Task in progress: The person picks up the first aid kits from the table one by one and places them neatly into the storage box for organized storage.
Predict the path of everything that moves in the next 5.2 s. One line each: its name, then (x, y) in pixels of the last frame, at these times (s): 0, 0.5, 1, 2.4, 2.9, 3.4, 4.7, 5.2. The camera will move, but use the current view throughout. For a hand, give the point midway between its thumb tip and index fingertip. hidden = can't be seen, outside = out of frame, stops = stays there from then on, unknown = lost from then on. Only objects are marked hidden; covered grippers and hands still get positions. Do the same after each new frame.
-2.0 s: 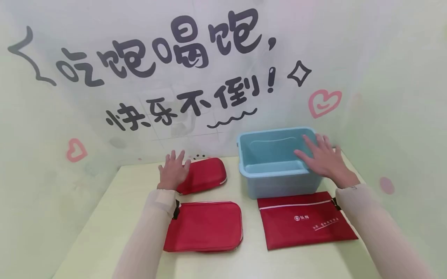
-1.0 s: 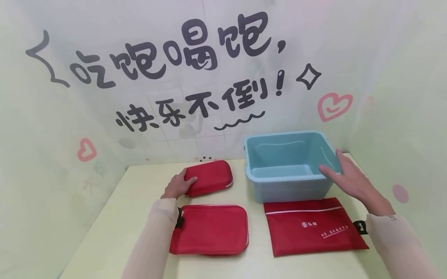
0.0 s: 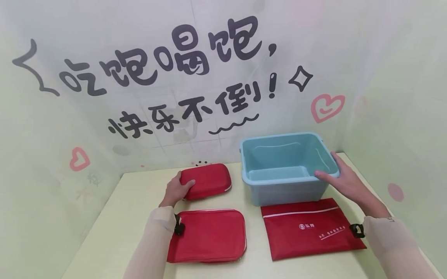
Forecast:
small red hard-shell first aid case: (205, 181) (206, 178) (204, 175) (226, 143) (255, 146) (274, 150) (282, 172) (282, 172)
left hand: (181, 176) (181, 170) (178, 165) (192, 140) (221, 137) (241, 138) (260, 146) (248, 144)

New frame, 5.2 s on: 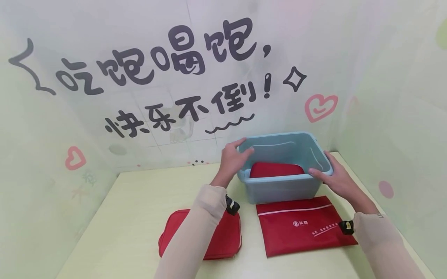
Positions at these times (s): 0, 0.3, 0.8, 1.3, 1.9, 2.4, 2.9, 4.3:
left hand: (243, 143) (223, 146) (201, 163) (187, 173) (180, 185) (179, 196) (175, 206) (174, 208)

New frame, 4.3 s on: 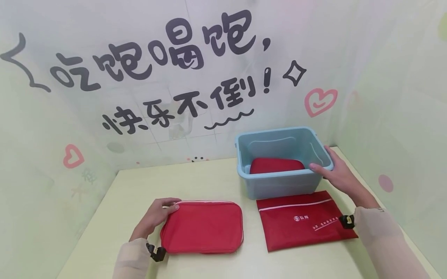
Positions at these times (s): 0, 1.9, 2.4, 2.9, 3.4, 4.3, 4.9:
red rounded zippered first aid bag: (202, 227) (186, 178) (184, 166) (187, 156) (199, 153) (234, 151) (252, 152)
left hand: (173, 204) (144, 170) (140, 162) (143, 154) (155, 148) (191, 140) (210, 137)

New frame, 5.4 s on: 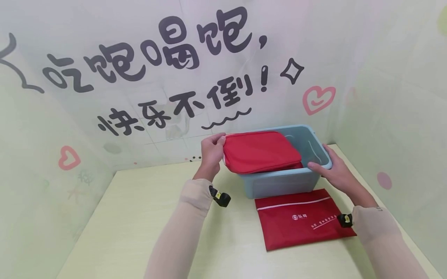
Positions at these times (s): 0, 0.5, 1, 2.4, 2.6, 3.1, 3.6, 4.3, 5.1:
red rounded zippered first aid bag: (261, 152) (270, 153) (274, 154) (276, 162) stops
left hand: (218, 135) (229, 134) (236, 133) (216, 143) (211, 154) (213, 173) (225, 185) (239, 194) (255, 202)

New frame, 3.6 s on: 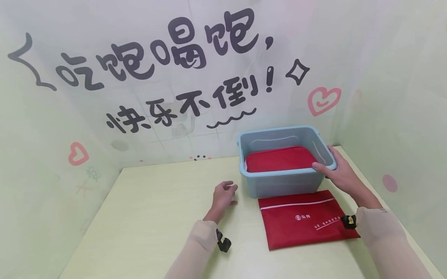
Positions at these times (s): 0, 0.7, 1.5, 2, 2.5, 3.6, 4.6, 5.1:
flat red pouch with white logo: (307, 219) (307, 219) (307, 220) (308, 220) (311, 222) (302, 227) (283, 208) (278, 195)
left hand: (229, 184) (242, 193) (258, 201) (260, 202) (268, 205) (265, 198) (264, 179) (256, 164)

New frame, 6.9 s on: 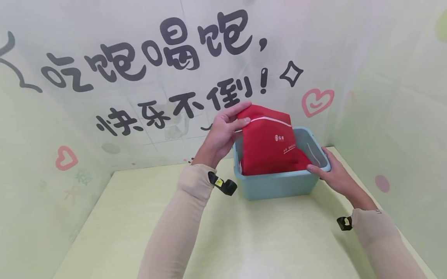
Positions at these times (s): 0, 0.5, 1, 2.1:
flat red pouch with white logo: (269, 140) (276, 143) (279, 147) (275, 159)
left hand: (244, 110) (255, 117) (255, 123) (252, 146)

